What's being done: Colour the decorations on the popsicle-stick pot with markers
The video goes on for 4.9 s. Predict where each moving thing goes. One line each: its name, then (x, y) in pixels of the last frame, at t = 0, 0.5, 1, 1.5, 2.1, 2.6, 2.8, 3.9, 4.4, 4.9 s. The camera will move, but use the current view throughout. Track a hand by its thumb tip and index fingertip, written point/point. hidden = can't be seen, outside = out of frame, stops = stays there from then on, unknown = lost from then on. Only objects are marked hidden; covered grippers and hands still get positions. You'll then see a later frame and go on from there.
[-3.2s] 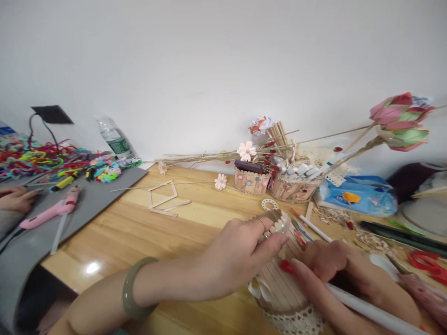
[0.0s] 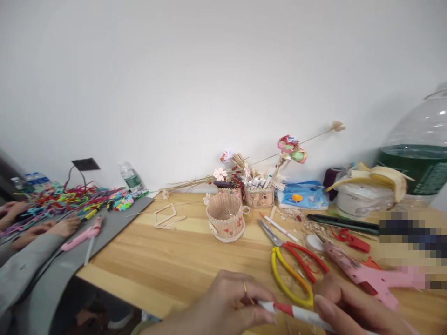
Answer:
white marker with red tip: hidden hidden (339, 237) (269, 213) (276, 218) (272, 215) (272, 214) (252, 206) stops

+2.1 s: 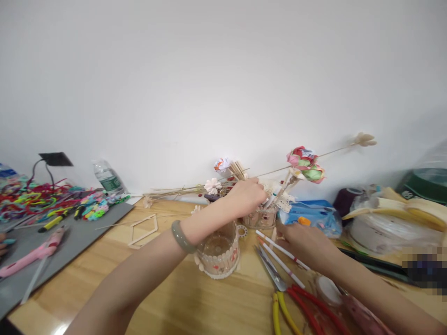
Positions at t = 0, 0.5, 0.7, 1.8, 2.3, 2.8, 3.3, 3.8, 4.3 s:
popsicle-stick pot with lace trim: (218, 251) (218, 251) (218, 251) (218, 251) (218, 251) (223, 263) (237, 295) stops
white marker with red tip: (278, 248) (273, 245) (274, 245) (259, 243) stops
white marker with blue tip and band: hidden hidden hidden hidden hidden (366, 320) (302, 291) (291, 297) (286, 296)
left hand: (256, 198)/(258, 202) (263, 195)/(266, 197) (264, 194)/(266, 196) unknown
right hand: (280, 243)/(281, 234) (279, 252)/(281, 247) (277, 250)/(283, 249) unknown

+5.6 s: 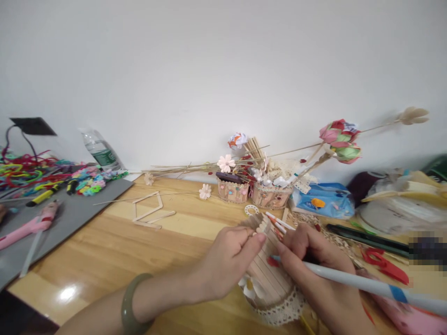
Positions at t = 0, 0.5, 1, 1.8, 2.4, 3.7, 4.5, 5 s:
white marker with blue tip and band: (353, 281) (360, 282) (362, 280) (362, 278) (362, 275) (347, 282) stops
right hand: (278, 243)/(304, 268) (281, 241)/(305, 266) (284, 242)/(307, 265) (287, 246)/(313, 269) (287, 245)/(314, 270) (276, 244)/(295, 267) (273, 247)/(293, 270) (276, 247)/(299, 274)

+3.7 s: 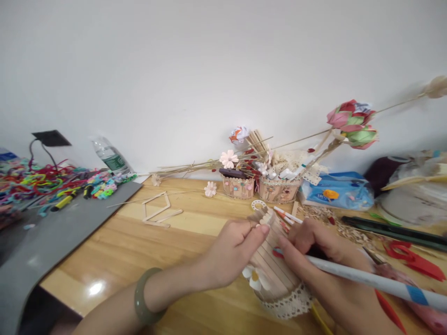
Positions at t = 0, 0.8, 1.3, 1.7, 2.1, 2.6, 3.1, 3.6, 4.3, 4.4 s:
white marker with blue tip and band: (363, 278) (358, 278) (361, 278) (362, 278) (365, 276) (371, 276) (374, 277) (382, 270) (355, 265) (354, 265)
left hand: (267, 225)/(256, 250) (266, 225)/(256, 250) (266, 225)/(258, 249) (267, 226)/(257, 251) (267, 225)/(254, 249) (265, 224)/(255, 249) (266, 224)/(258, 250) (265, 225)/(255, 248) (263, 223)/(249, 243) (263, 222)/(254, 243)
right hand: (282, 239)/(304, 263) (279, 242)/(301, 266) (282, 243)/(308, 270) (283, 242)/(310, 270) (287, 240)/(315, 268) (290, 242)/(318, 270) (287, 240)/(318, 266) (291, 233)/(319, 264) (274, 232)/(296, 256) (274, 231)/(295, 256)

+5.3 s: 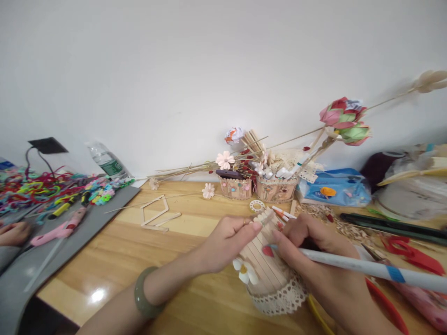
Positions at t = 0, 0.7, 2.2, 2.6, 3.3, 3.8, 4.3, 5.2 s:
white marker with blue tip and band: (353, 264) (359, 267) (347, 268) (347, 269) (348, 270) (349, 269) (356, 268) (370, 249)
right hand: (276, 232)/(300, 261) (277, 234)/(304, 259) (272, 237)/(294, 261) (271, 235)/(294, 260) (271, 240)/(297, 266) (275, 241)/(298, 267) (277, 239)/(307, 264) (285, 228)/(314, 252)

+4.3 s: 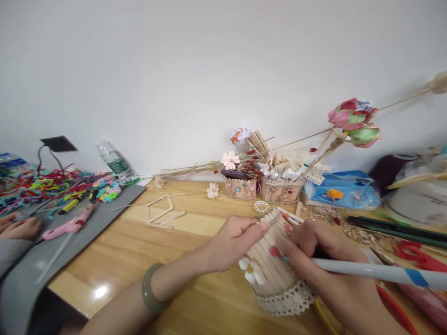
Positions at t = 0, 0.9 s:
white marker with blue tip and band: (367, 271) (382, 252)
right hand: (284, 240)/(316, 266) (293, 229)/(322, 254)

